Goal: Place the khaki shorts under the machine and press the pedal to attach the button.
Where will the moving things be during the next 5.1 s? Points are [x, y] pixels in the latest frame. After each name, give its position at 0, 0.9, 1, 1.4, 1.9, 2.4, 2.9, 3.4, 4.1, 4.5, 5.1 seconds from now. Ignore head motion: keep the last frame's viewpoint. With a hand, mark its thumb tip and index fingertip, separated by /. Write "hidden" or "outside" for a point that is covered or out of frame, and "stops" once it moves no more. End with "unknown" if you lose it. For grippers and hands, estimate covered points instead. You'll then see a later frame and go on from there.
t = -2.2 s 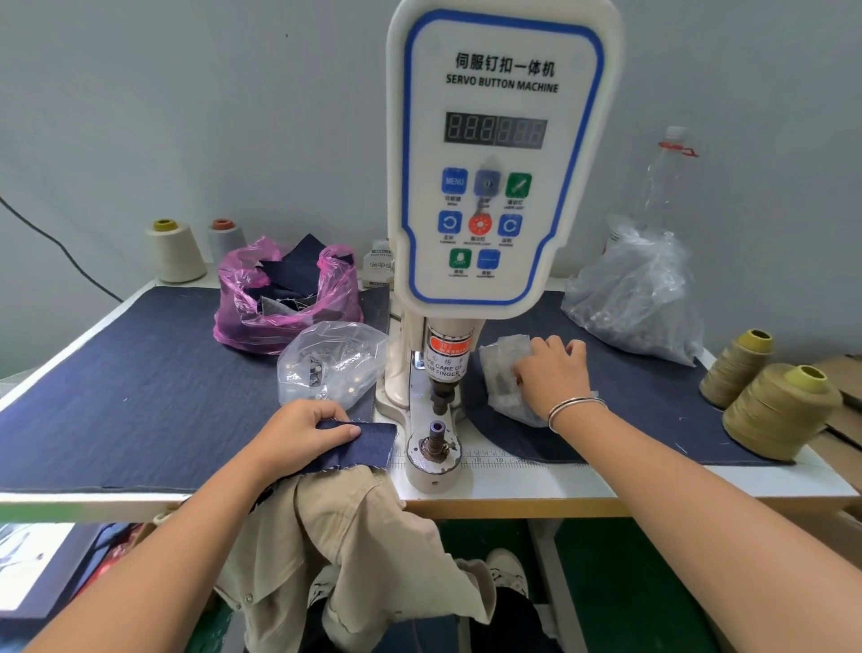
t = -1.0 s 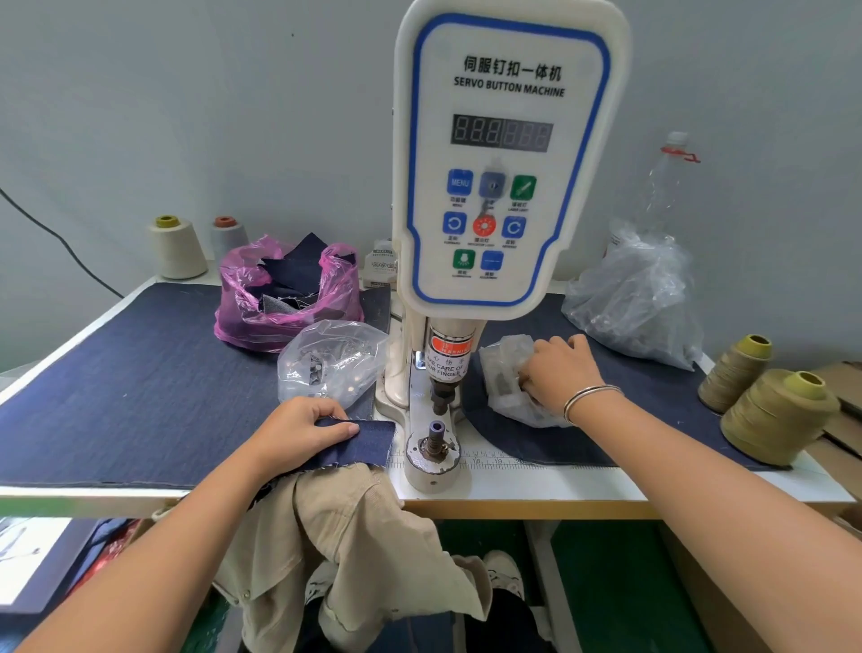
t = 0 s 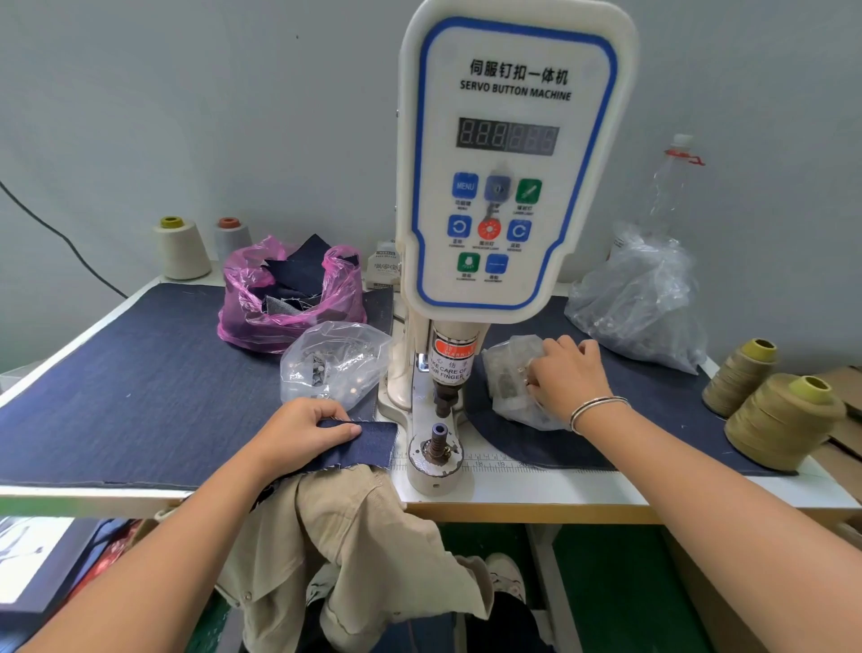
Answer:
khaki shorts: [354, 552] [355, 554] [352, 555] [349, 556] [349, 558] [349, 557] [338, 544] [322, 544] stops
navy fabric strip with rivets: [346, 448] [349, 448] [348, 448] [346, 448] [346, 448] [346, 448] [330, 462] stops
brass button cap: hidden [539, 374] [511, 382] [442, 421] [448, 413] hidden hidden hidden hidden hidden hidden
left hand: [357, 430]/[348, 440] [357, 430]/[349, 439] [357, 430]/[349, 441] [355, 430]/[346, 443] [357, 430]/[349, 442] [355, 430]/[349, 442] [350, 435]/[347, 438] [341, 428]/[332, 441] [347, 432]/[342, 446] [345, 431]/[330, 443] [352, 432]/[338, 450]
right hand: [528, 372]/[534, 377] [540, 374]/[542, 378] [504, 382]/[508, 384] [433, 419]/[430, 428] [446, 410]/[430, 416] [429, 430]/[419, 423] [328, 375]/[310, 368] [315, 368]/[310, 356] [318, 362]/[311, 359] [318, 360]/[309, 358] [318, 374]/[310, 367]

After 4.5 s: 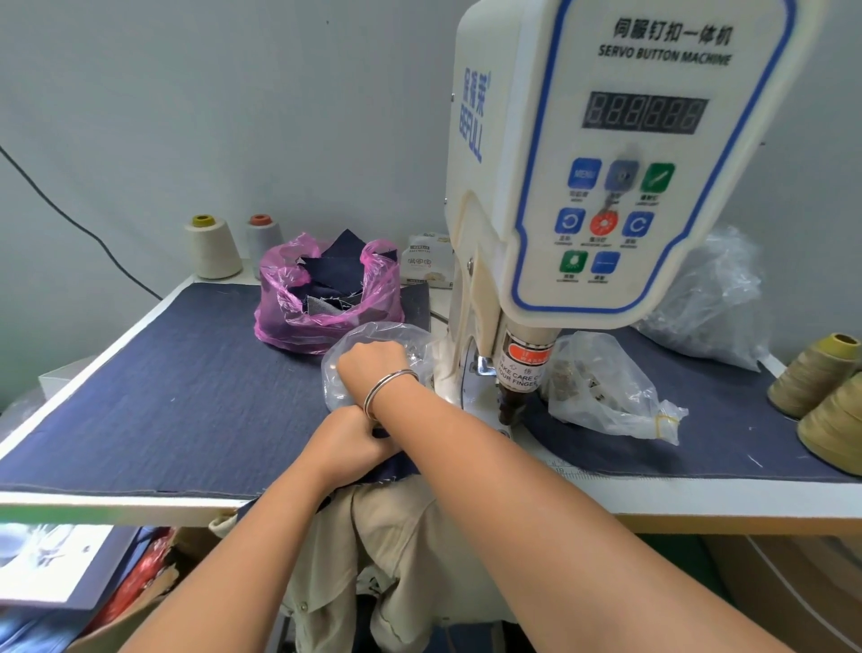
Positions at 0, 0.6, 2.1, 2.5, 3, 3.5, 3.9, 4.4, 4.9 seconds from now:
khaki shorts: [377, 559] [376, 558] [384, 556] [403, 562] [406, 566] stops
navy fabric strip with rivets: [384, 470] [386, 469] [390, 467] [400, 457] stops
small silver button back: hidden hidden [371, 399] [600, 439] [601, 442] [593, 446] [569, 423] [501, 428] [498, 428]
left hand: [393, 435]/[381, 449] [401, 436]/[391, 456] [410, 439]/[399, 450] [404, 437]/[395, 449] stops
right hand: [360, 361]/[351, 358] [361, 375]/[351, 368] [375, 395]/[379, 398] [595, 436]/[596, 448] [602, 434]/[597, 439] [597, 444]/[585, 433] [567, 422]/[570, 425] [503, 423]/[508, 430] [498, 428]/[498, 422]

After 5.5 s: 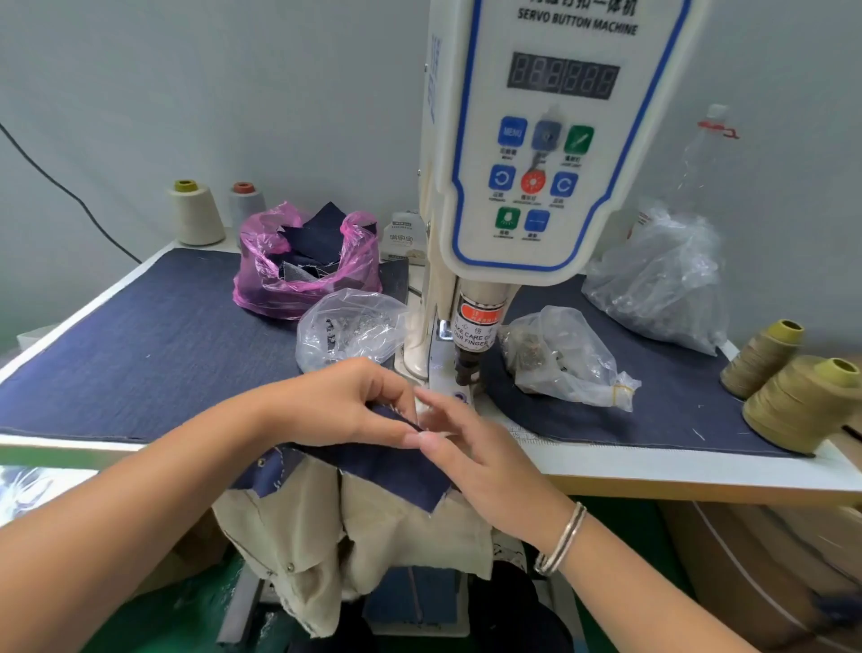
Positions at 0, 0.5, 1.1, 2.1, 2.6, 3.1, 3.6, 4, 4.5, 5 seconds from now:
khaki shorts: [353, 532] [415, 540] [459, 515] [463, 512] [463, 513] [461, 522] [456, 531] [457, 527] [430, 531] [487, 528]
navy fabric strip with rivets: [364, 462] [393, 441] [395, 419] [404, 417] [403, 417] [403, 425] [400, 449] [395, 446] [325, 445] [367, 474]
brass button cap: hidden hidden hidden hidden [456, 396] [454, 410] [450, 425] [418, 418] hidden hidden
left hand: [417, 436]/[416, 434] [423, 424]/[397, 433] [432, 393]/[422, 408] [428, 395]/[419, 405] [430, 397]/[417, 407] [430, 406]/[426, 411] [444, 417]/[440, 427] [444, 403]/[438, 416] [366, 408]/[352, 413] [455, 424]/[436, 435]
right hand: [410, 436]/[397, 410] [471, 420]/[466, 447] [480, 384]/[476, 394] [482, 391]/[505, 413] [480, 392]/[480, 408] [477, 401]/[496, 419] [470, 408]/[472, 437] [484, 493]/[503, 450] [503, 445]/[487, 458] [474, 415]/[468, 427]

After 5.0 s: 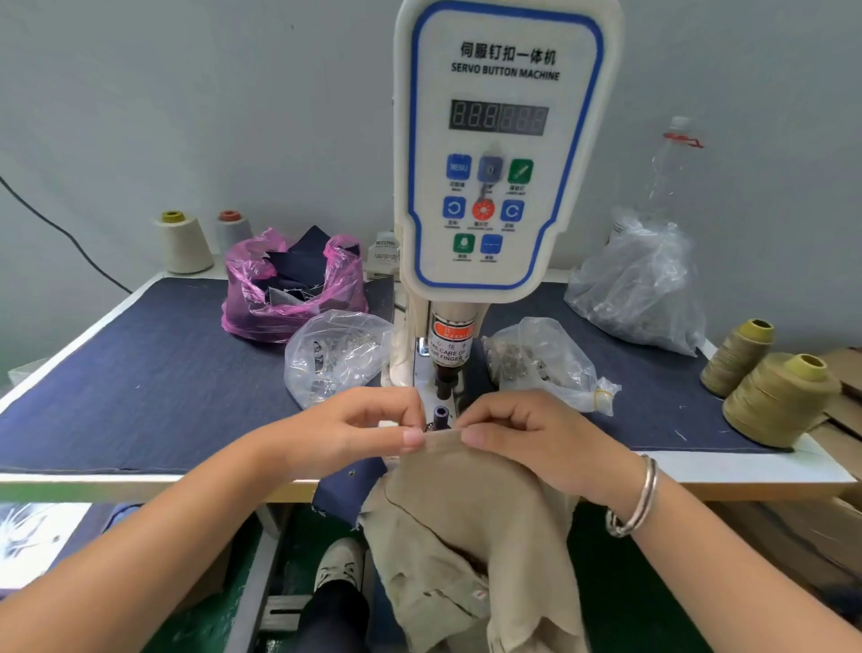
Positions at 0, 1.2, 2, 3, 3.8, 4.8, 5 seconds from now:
khaki shorts: [465, 539] [363, 524] [357, 525] [358, 525] [336, 528] [348, 513] [349, 514]
navy fabric strip with rivets: [347, 491] [253, 536] [256, 528] [258, 528] [252, 543] [275, 506] [276, 507]
left hand: [431, 438]/[412, 450] [358, 413]/[348, 429] [357, 411]/[342, 428] [356, 410]/[341, 428] [356, 412]/[343, 428] [350, 412]/[336, 427] [351, 412]/[333, 428]
right hand: [451, 429]/[444, 441] [546, 368]/[547, 377] [456, 398]/[467, 406] [443, 401]/[436, 411] [364, 437]/[353, 432] [324, 340]/[318, 337] [320, 340]/[315, 334]

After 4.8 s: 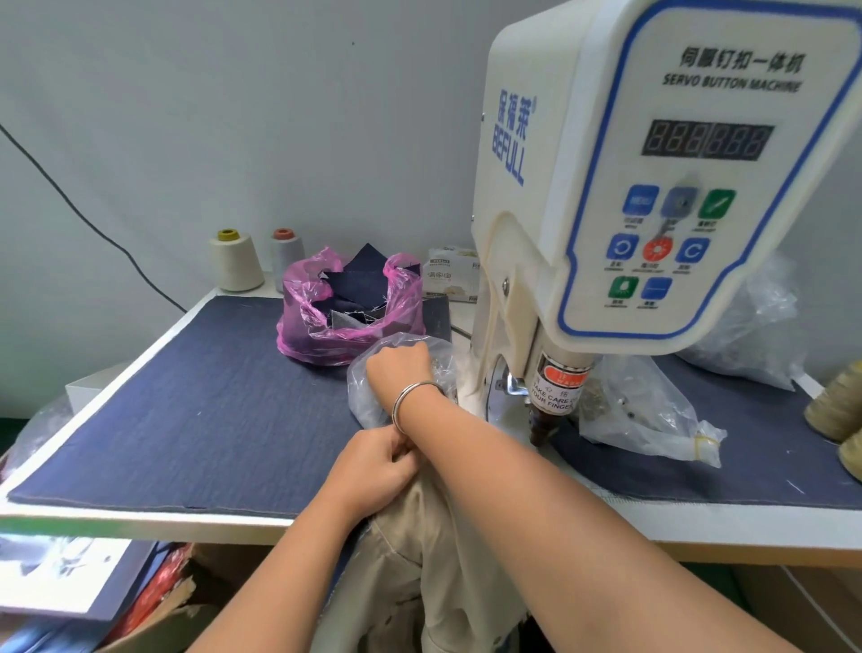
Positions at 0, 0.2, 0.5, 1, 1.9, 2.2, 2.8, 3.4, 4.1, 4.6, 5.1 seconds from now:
khaki shorts: [424, 565] [425, 566] [423, 568] [421, 577] [435, 579] [435, 579] [434, 582] [434, 584] [406, 598] [430, 555] [409, 508]
navy fabric strip with rivets: [346, 555] [347, 555] [345, 556] [342, 559] [332, 576] [332, 578] [333, 584] [320, 592] [296, 607] [301, 529] [300, 526]
small silver button back: hidden hidden hidden hidden [598, 461] [598, 455] [542, 446] [526, 448] hidden hidden hidden
left hand: [420, 449]/[408, 467] [420, 448]/[406, 468] [423, 449]/[413, 468] [418, 451]/[404, 471] [424, 446]/[412, 465] [424, 445]/[410, 467] [424, 446]/[411, 467] [426, 446]/[414, 467] [461, 457]/[452, 471] [340, 316]/[351, 311] [374, 301]/[381, 312]
right hand: [386, 366]/[378, 362] [381, 366]/[374, 359] [387, 369]/[379, 369] [384, 374]/[385, 370] [615, 471]/[605, 464] [602, 456]/[593, 449] [541, 447]/[540, 452] [529, 451]/[528, 458] [443, 529]/[440, 512] [424, 452]/[418, 480] [414, 438]/[420, 468]

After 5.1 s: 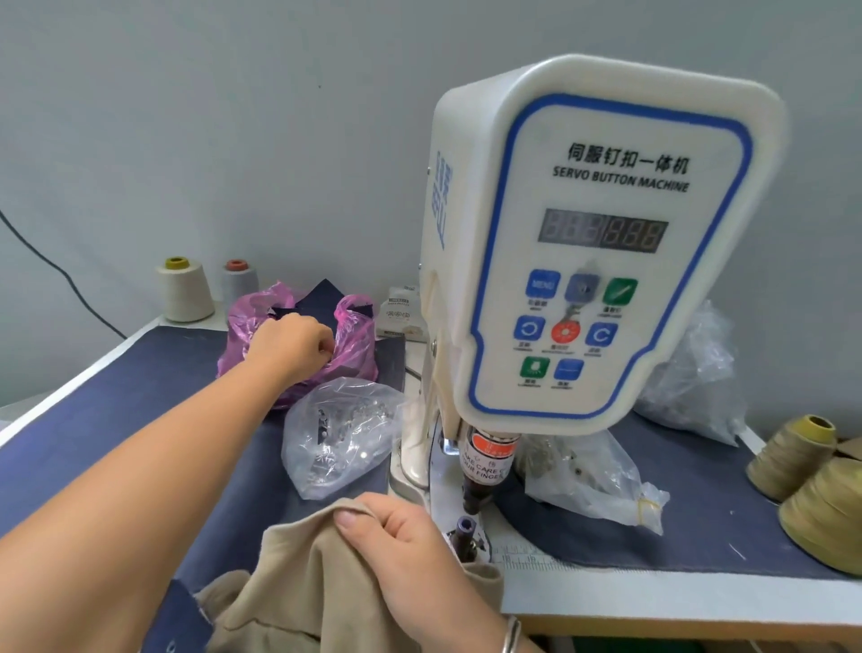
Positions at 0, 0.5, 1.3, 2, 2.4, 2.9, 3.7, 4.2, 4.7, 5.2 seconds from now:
khaki shorts: [317, 592] [313, 606] outside outside outside outside [333, 626] outside outside outside
navy fabric strip with rivets: [178, 622] [169, 644] outside outside outside outside outside [184, 652] outside outside
plain navy fabric strip: hidden [284, 329] [270, 353] [301, 509] [379, 493] [458, 544] outside [389, 589] [369, 608] [436, 566]
left hand: [321, 341]/[329, 353] [282, 283]/[286, 276] [279, 360]/[302, 355] [288, 519]/[302, 475] [315, 558]/[326, 576] [325, 514]/[344, 516] [385, 503]/[393, 565] [377, 568]/[372, 576] [340, 590]/[347, 578] [351, 552]/[333, 560]
right hand: [332, 506]/[334, 543] [331, 505]/[333, 547] [352, 493]/[324, 510] [338, 533]/[319, 520] [378, 498]/[369, 509] [442, 520]/[424, 521] outside [418, 578]/[399, 570] outside [548, 560]/[537, 511]

